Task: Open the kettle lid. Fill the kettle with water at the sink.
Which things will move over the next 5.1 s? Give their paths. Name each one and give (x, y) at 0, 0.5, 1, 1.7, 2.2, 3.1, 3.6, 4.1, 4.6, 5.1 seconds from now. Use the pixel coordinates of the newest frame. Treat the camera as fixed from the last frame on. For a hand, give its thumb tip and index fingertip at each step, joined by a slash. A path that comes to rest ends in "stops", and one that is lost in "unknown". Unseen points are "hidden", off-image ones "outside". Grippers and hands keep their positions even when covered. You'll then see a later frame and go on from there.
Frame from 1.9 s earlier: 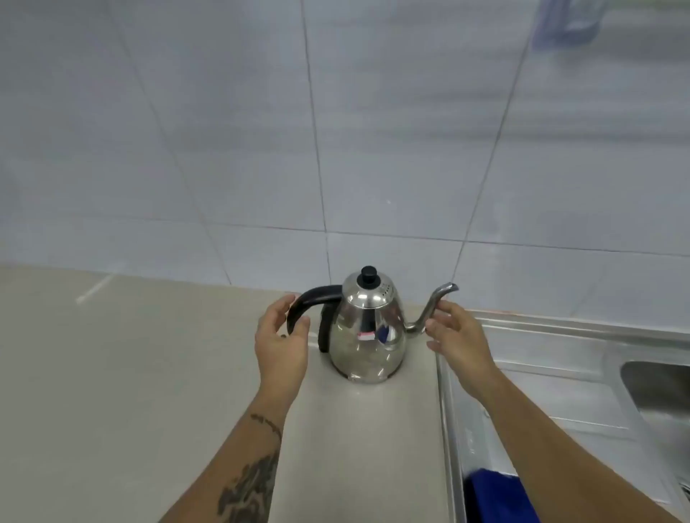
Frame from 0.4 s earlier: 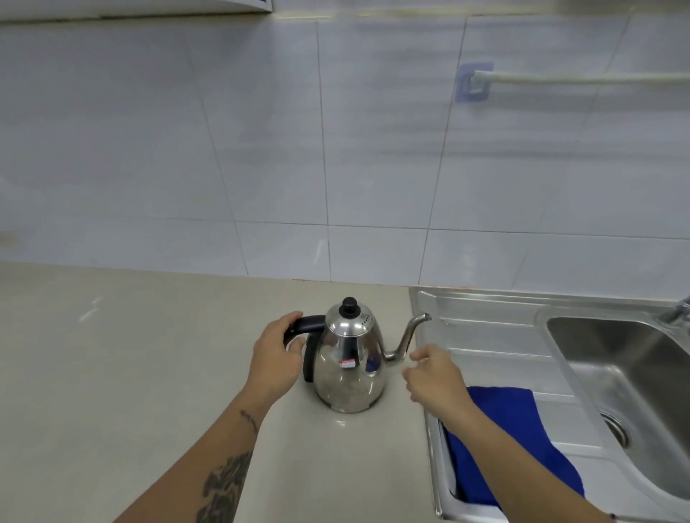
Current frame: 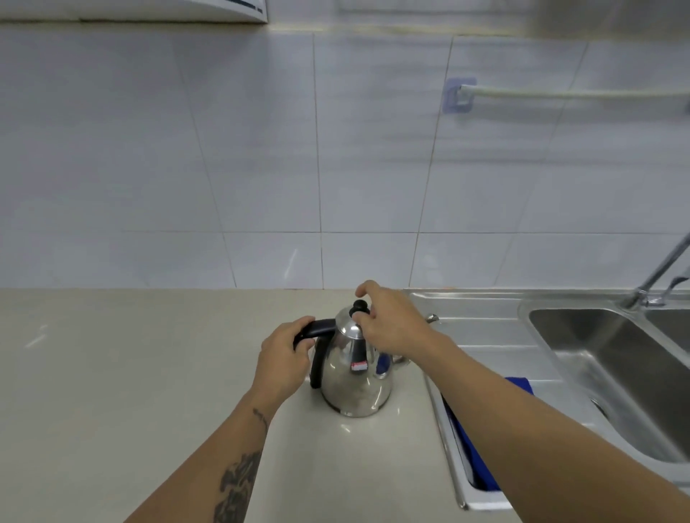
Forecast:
steel gooseneck kettle: (357, 370) (356, 368) (355, 364) (356, 364) (357, 364) (376, 354) (550, 366) outside outside outside
steel kettle lid with black knob: (356, 319) (354, 322) (394, 360) (399, 433) (402, 428) stops
left hand: (308, 339)/(313, 319) (319, 330)/(336, 316) (321, 330)/(334, 314) (319, 334)/(333, 314) (319, 334)/(334, 313) (334, 314)/(336, 297) (525, 317)/(530, 300) outside outside outside
right hand: (357, 311)/(356, 295) (348, 303)/(358, 306) (386, 334)/(396, 339) (405, 429)/(400, 419) (412, 400)/(407, 390) (440, 333)/(429, 333) (657, 351)/(645, 348) outside outside outside

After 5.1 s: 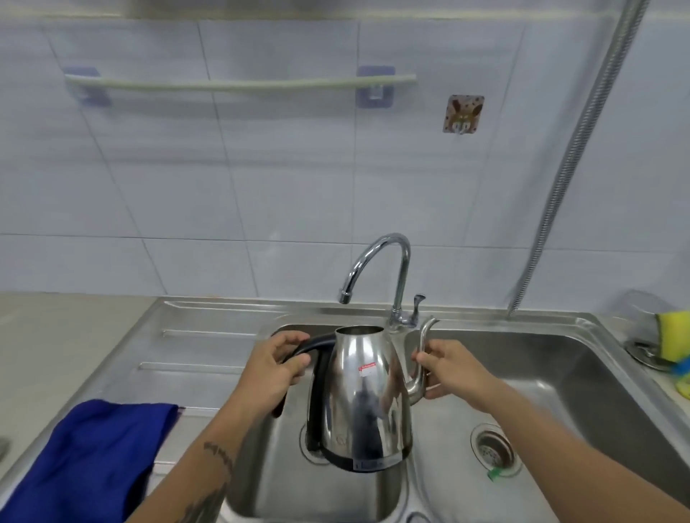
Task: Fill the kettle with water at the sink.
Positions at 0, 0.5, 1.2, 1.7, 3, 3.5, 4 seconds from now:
steel gooseneck kettle: (363, 401) (372, 389) (340, 377) (337, 366) (340, 378) (333, 377) (331, 373)
chrome faucet lever: (417, 305) (417, 305) (413, 321) stops
left hand: (306, 358)/(310, 341) (312, 361)/(317, 345) (294, 348)/(300, 336) (284, 343)/(292, 327) (282, 344)/(288, 326) (283, 344)/(284, 327) (280, 333)/(283, 318)
right hand: (418, 355)/(412, 362) (449, 329)/(438, 319) (421, 330)/(404, 321) (382, 338)/(376, 334) (394, 353)/(385, 349) (387, 353)/(378, 350) (387, 346)/(383, 340)

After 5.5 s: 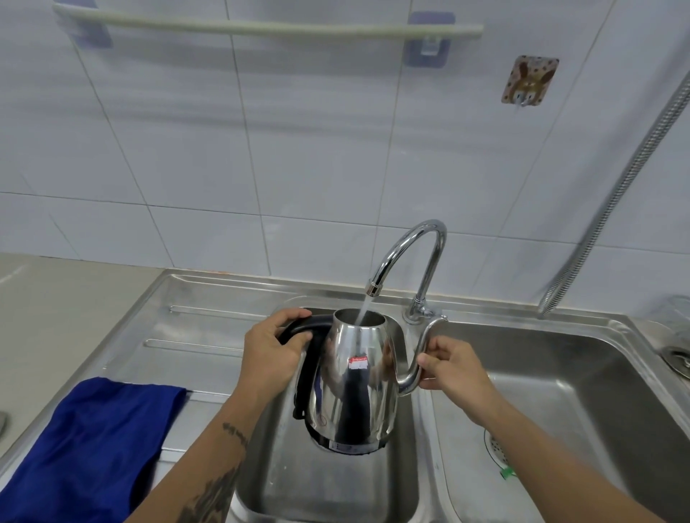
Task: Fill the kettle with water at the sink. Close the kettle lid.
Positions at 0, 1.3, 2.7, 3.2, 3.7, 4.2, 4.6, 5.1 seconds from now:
steel gooseneck kettle: (355, 383) (357, 380) (314, 430) (151, 450) outside outside outside outside
chrome faucet lever: (440, 315) (440, 311) (443, 298) (443, 298) (443, 298) hidden hidden hidden
left hand: (306, 334)/(310, 315) (306, 330)/(311, 313) (260, 378)/(261, 355) (54, 416)/(46, 376) outside outside outside outside
right hand: (420, 358)/(415, 358) (443, 316)/(437, 315) (399, 395)/(385, 389) (272, 392)/(250, 384) (37, 376)/outside outside outside outside

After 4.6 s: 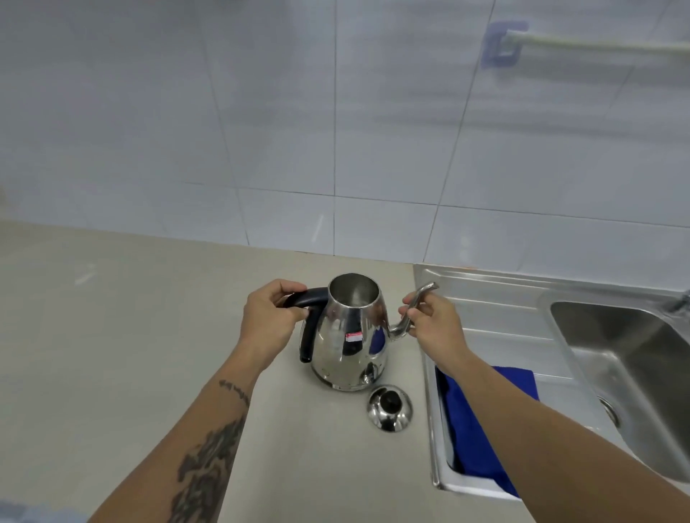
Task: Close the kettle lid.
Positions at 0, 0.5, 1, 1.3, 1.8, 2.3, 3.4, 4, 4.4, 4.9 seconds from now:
steel gooseneck kettle: (351, 338) (346, 336) (345, 337) stops
steel kettle lid with black knob: (389, 408) (389, 408) (387, 407) (384, 409) (358, 280) (344, 290) (340, 292) (340, 292) (340, 293) (346, 290)
left hand: (305, 316)/(306, 292) (299, 317)/(303, 294) (292, 313)/(302, 291) (297, 313)/(301, 292) (299, 310)/(300, 290) stops
right hand: (412, 312)/(404, 304) (405, 316)/(396, 309) (395, 399)/(388, 375) (390, 405)/(386, 396) (372, 274)/(370, 274) (345, 272)/(344, 273) (333, 292)/(333, 282) (340, 273)/(333, 276) (340, 277)/(332, 278) (339, 281)/(338, 272)

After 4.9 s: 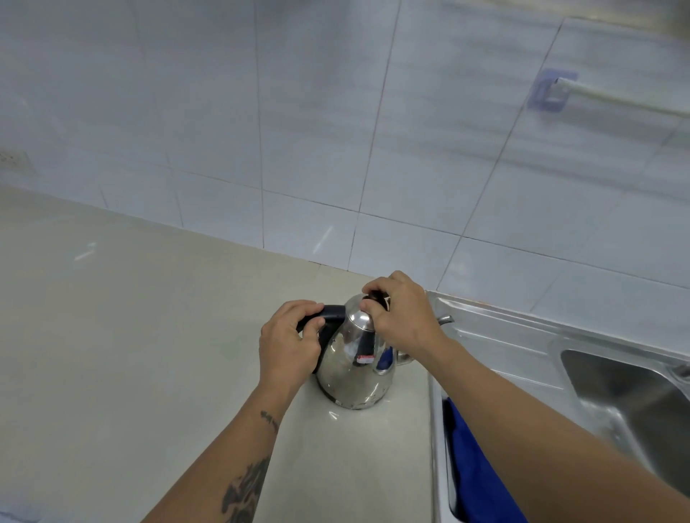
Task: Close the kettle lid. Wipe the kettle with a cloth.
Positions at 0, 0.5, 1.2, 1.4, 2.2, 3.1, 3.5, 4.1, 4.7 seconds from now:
steel gooseneck kettle: (357, 361) (364, 361) (383, 367) (382, 366) (365, 352) (362, 362) (363, 361) (357, 373) (369, 370)
blue cloth: (478, 476) (478, 476) (499, 470) (493, 475) (366, 391) (371, 400) (372, 398) (379, 395) (380, 399)
left hand: (318, 320)/(325, 308) (321, 322)/(324, 311) (336, 348)/(341, 332) (336, 356)/(342, 322) (331, 353)/(359, 320) (328, 359)/(360, 328) (324, 357)/(357, 324) (310, 356)/(347, 318) (352, 371)/(363, 312)
right hand: (364, 299)/(362, 290) (430, 378)/(419, 353) (455, 456)/(458, 414) (462, 454)/(452, 413) (387, 361)/(410, 342) (385, 390)/(404, 340) (390, 387)/(411, 327) (388, 393)/(414, 346) (390, 398)/(413, 357)

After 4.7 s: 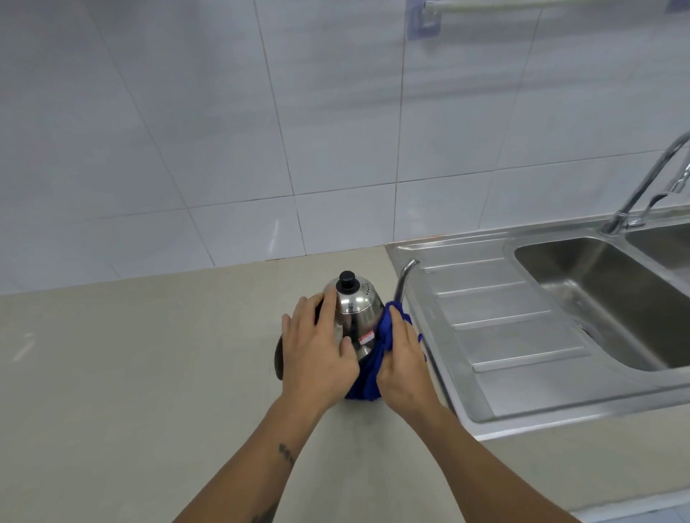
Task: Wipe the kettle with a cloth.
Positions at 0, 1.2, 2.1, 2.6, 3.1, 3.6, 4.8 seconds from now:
steel gooseneck kettle: (356, 334) (347, 329) (353, 324) (352, 321) (362, 315) (367, 311) (380, 304)
blue cloth: (376, 356) (386, 348) (398, 387) (380, 308) (380, 303) (396, 314) (388, 308)
left hand: (341, 341)/(331, 286) (355, 313)/(327, 280) (339, 299)/(341, 269) (333, 279)/(344, 264) (346, 272)/(346, 265) (357, 271)/(350, 260) (373, 277)/(356, 250)
right hand: (385, 351)/(391, 307) (388, 343)/(384, 307) (405, 365)/(378, 337) (395, 319)/(367, 292) (390, 301)/(367, 268) (401, 303)/(382, 272) (394, 302)/(375, 272)

